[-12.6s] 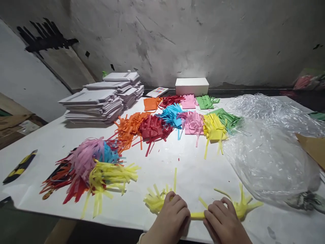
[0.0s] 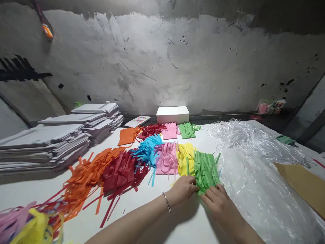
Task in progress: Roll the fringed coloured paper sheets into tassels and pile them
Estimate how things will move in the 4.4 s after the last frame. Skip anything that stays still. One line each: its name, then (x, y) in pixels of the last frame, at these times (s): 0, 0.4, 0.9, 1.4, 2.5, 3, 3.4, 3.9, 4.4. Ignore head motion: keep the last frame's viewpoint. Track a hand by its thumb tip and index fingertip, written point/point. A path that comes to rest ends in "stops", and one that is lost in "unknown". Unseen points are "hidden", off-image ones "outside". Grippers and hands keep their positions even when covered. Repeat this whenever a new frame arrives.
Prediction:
green fringed paper sheet: (206, 174) (206, 176) (207, 176) (207, 176) (231, 189) outside outside outside outside
left hand: (197, 191)/(199, 192) (196, 193)/(199, 191) (200, 197)/(202, 199) (201, 199)/(202, 202) (195, 163)/(197, 166) outside outside outside outside
right hand: (209, 197)/(201, 199) (212, 201)/(205, 205) (211, 203)/(208, 209) (212, 204)/(209, 210) (265, 231)/(251, 231) unknown

